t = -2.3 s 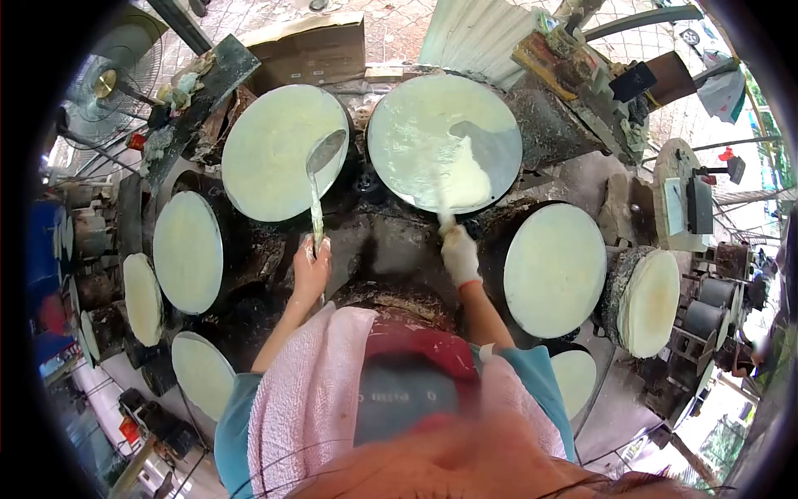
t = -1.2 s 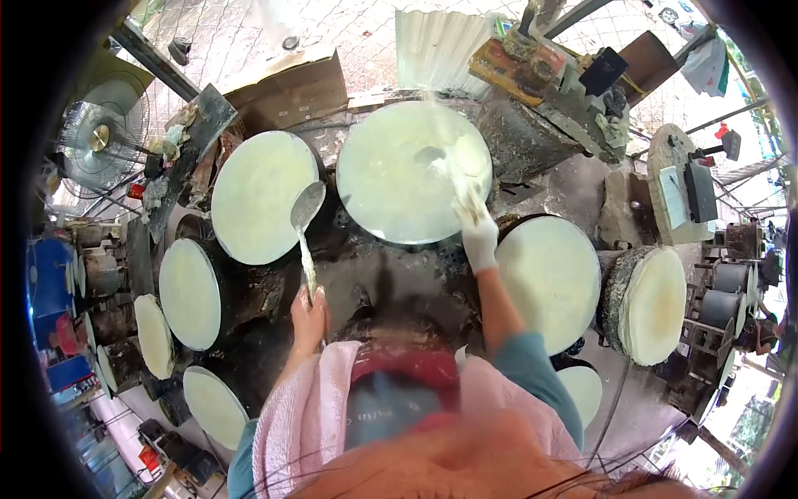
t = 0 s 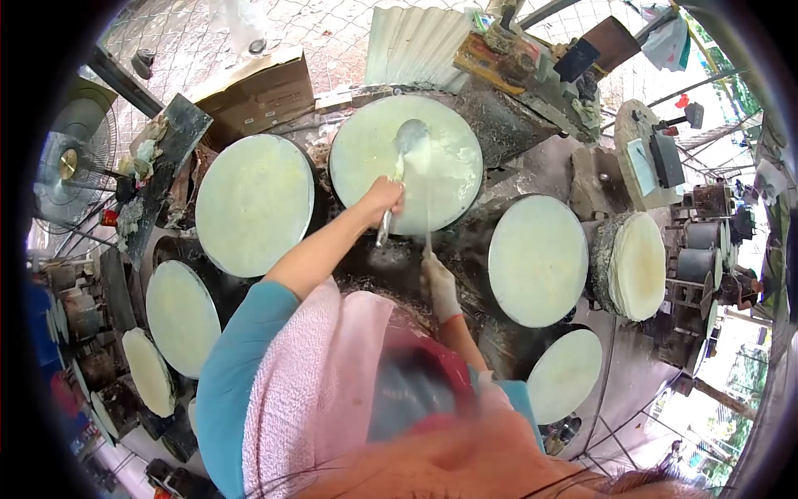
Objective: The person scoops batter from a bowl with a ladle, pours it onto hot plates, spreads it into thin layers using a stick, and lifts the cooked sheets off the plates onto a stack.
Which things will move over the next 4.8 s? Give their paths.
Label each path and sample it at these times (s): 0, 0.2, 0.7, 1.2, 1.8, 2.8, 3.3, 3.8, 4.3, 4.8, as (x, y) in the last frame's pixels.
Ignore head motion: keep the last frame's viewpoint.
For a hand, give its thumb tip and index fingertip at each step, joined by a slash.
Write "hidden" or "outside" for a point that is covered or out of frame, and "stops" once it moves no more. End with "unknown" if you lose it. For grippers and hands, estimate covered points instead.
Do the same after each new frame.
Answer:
metal ladle: (399, 168) (385, 191) (356, 234) (269, 466) outside outside outside (298, 496) (330, 485) outside
long wooden spreading stick: (429, 218) (447, 211) (421, 207) (273, 354) (254, 495) (102, 385) (141, 367) (245, 458) (326, 475) outside
thin round cooked sheet: (193, 415) (193, 415) (193, 415) (193, 415) (236, 480) (135, 406) (149, 376) stops
left hand: (403, 186)/(402, 193) (393, 197)/(394, 202) (347, 250)/(366, 260) (284, 473)/(294, 470) outside outside outside outside (334, 485)/(340, 483) outside
right hand: (430, 258)/(422, 260) (446, 250)/(445, 239) (450, 248)/(445, 252) (337, 376)/(330, 363) (270, 485)/(247, 478) (118, 394)/(114, 387) (149, 370)/(145, 362) (285, 467)/(272, 459) (355, 477)/(348, 469) (360, 495)/(347, 489)

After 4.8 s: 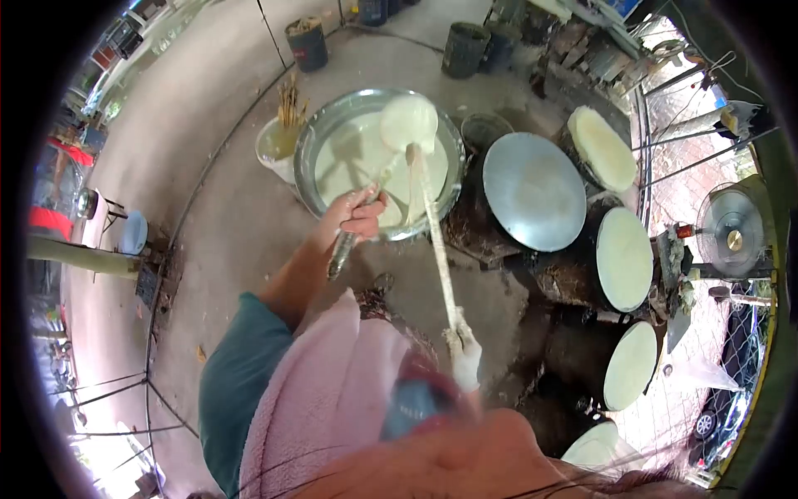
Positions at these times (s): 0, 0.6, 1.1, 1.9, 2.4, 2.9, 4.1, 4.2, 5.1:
metal ladle: (384, 175) (453, 82) (572, 178) (510, 127) (472, 156) (476, 176) (493, 171) (491, 176) (405, 166)
long wooden spreading stick: (438, 243) (533, 246) (598, 215) (554, 200) (556, 180) (571, 171) (552, 180) (545, 179) (512, 187)
left hand: (370, 184)/(381, 203) (444, 105)/(443, 118) (569, 182)/(570, 193) (510, 151)/(497, 148) (475, 184)/(470, 188) (486, 199)/(482, 208) (491, 183)/(482, 182) (483, 191)/(476, 190) (406, 195)/(403, 200)
right hand: (449, 334)/(458, 318) (499, 302)/(509, 295) (582, 264)/(590, 258) (553, 220)/(548, 219) (571, 226)/(570, 223) (592, 212)/(585, 210) (586, 210)/(579, 200) (583, 213)/(573, 210) (492, 216)/(484, 219)

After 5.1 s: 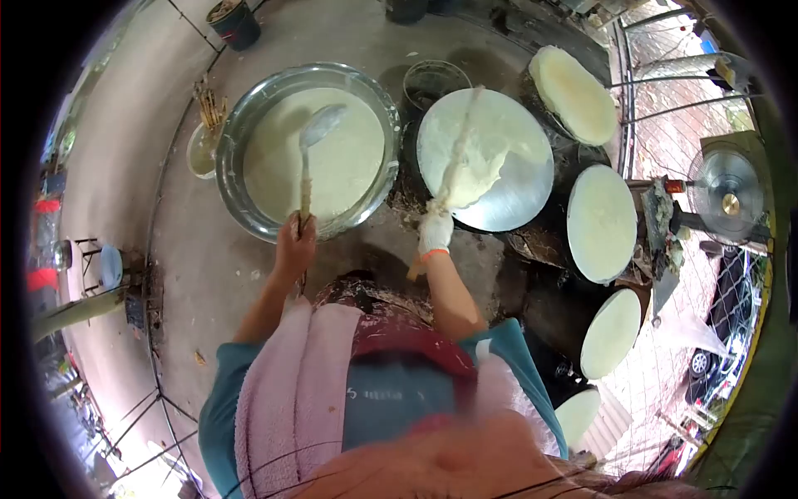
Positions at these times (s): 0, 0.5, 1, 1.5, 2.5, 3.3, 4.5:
metal ladle: (305, 183) (322, 206) (385, 228) (400, 230) (518, 168) (524, 135) (643, 284)
long wooden spreading stick: (455, 162) (495, 181) (531, 184) (544, 143) (521, 228) (497, 202) (669, 296)
thin round cooked sheet: (610, 333) (610, 333) (610, 333) (610, 333) (610, 333) (610, 333) (635, 343)
left hand: (313, 219)/(312, 224) (334, 243)/(333, 249) (397, 262)/(396, 273) (412, 263)/(410, 273) (515, 179)/(512, 185) (513, 132)/(519, 144) (639, 286)/(634, 297)
right hand: (433, 202)/(425, 203) (487, 241)/(491, 245) (533, 234)/(533, 234) (554, 172)/(562, 169) (511, 260)/(505, 260) (492, 257)/(498, 250) (662, 338)/(665, 332)

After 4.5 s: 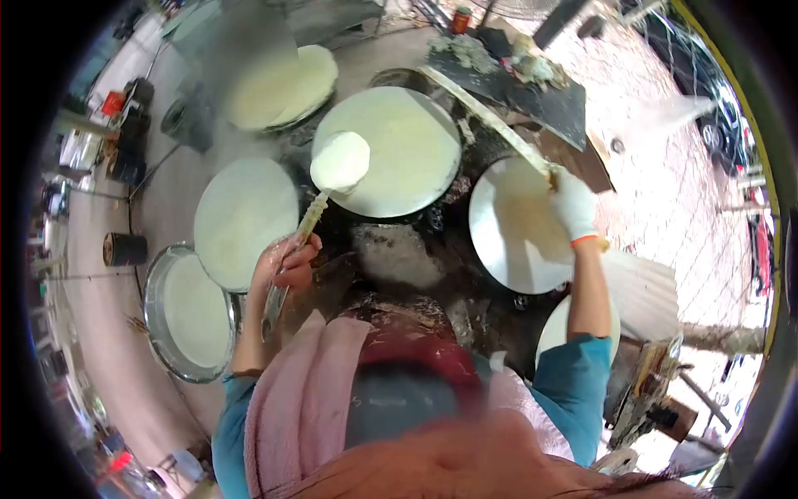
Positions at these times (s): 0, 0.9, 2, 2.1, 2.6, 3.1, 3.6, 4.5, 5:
metal ladle: (313, 215) (140, 226) (241, 191) (333, 188) (569, 227) (528, 153) (487, 156) (468, 184) (447, 203)
long wooden spreading stick: (501, 128) outside (490, 123) (543, 182) (582, 270) (551, 249) (573, 251) (557, 228) (545, 231)
thin round cooked sheet: (539, 218) (249, 71) (284, 86) stops
left hand: (295, 230)/(314, 242) (138, 238)/(147, 237) (257, 225)/(270, 237) (335, 218)/(348, 237) (568, 235)/(565, 245) (520, 183)/(517, 175) (476, 182)/(470, 185) (467, 209)/(460, 219) (445, 226)/(437, 232)
right hand: (554, 184)/(553, 171) (276, 18)/(280, 12) (481, 210)/(489, 191) (522, 252)/(530, 237) (550, 317)/(563, 313) (532, 273)/(528, 270) (557, 292)/(560, 287) (568, 272)/(562, 269) (572, 278)/(565, 270)

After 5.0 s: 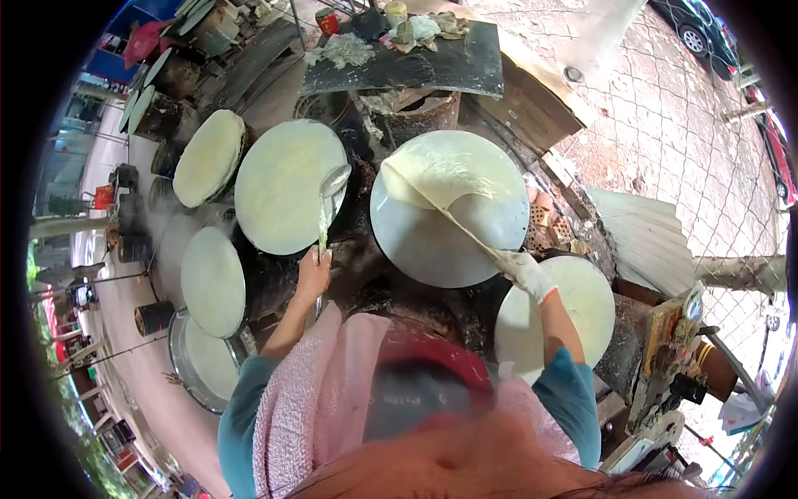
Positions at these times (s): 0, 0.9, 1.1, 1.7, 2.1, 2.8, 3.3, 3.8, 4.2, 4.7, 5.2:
metal ladle: (324, 227) (352, 249) (366, 276) (277, 239) (297, 258) (333, 278) (328, 276) (361, 276) (438, 198) (405, 224) (397, 220)
long wooden spreading stick: (449, 216) (435, 244) (470, 263) (434, 240) (459, 238) (468, 239) (477, 192) (492, 269) (470, 260) (455, 259) (402, 272)
left hand: (327, 251)/(325, 257) (334, 274)/(327, 270) (346, 294)/(340, 291) (275, 267)/(276, 269) (298, 288)/(296, 294) (336, 309)/(331, 317) (331, 309)/(330, 317) (362, 307)/(356, 316) (433, 215)/(428, 225) (404, 237)/(402, 244) (368, 214)/(375, 235)
right hand: (497, 262)/(492, 253) (488, 290)/(483, 277) (459, 320)/(454, 315) (400, 273)/(405, 275) (443, 291)/(445, 295) (471, 308)/(492, 296) (482, 257)/(504, 245) (483, 314)/(474, 317) (468, 322)/(465, 315) (417, 309)/(416, 304) (392, 318)/(402, 310)

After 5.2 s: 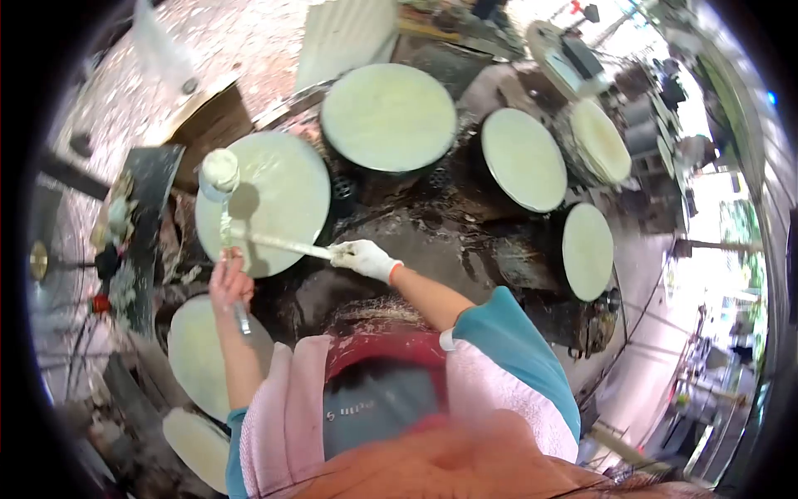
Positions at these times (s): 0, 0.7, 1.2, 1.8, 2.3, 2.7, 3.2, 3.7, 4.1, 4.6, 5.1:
metal ladle: (226, 228) (462, 170) (470, 135) (506, 144) (540, 217) (500, 412) (431, 482) (451, 466) (492, 481) outside (513, 408)
long wooden spreading stick: (293, 246) (492, 136) (528, 88) (664, 160) (646, 164) (574, 176) (423, 418) (454, 440) (496, 454) (467, 419) (535, 280)
thin round cooked sheet: (524, 160) (522, 161) (537, 150) (615, 125) (600, 140) stops
left hand: (218, 256)/(235, 251) (445, 189)/(466, 194) (464, 147)/(477, 160) (504, 157)/(512, 166) (541, 239)/(549, 238) (506, 419)/(514, 407) (445, 480)/(446, 480) (456, 463)/(462, 458) (492, 483)/(495, 480) outside (511, 416)/(521, 414)
right hand: (337, 262)/(333, 253) (501, 182)/(524, 155) (563, 134)/(563, 122) (653, 155)/(656, 155) (630, 171)/(628, 172) (568, 208)/(570, 195) (481, 401)/(467, 393) (490, 419)/(476, 416) (529, 425)/(521, 423) (516, 396)/(506, 393) (557, 318)/(552, 307)

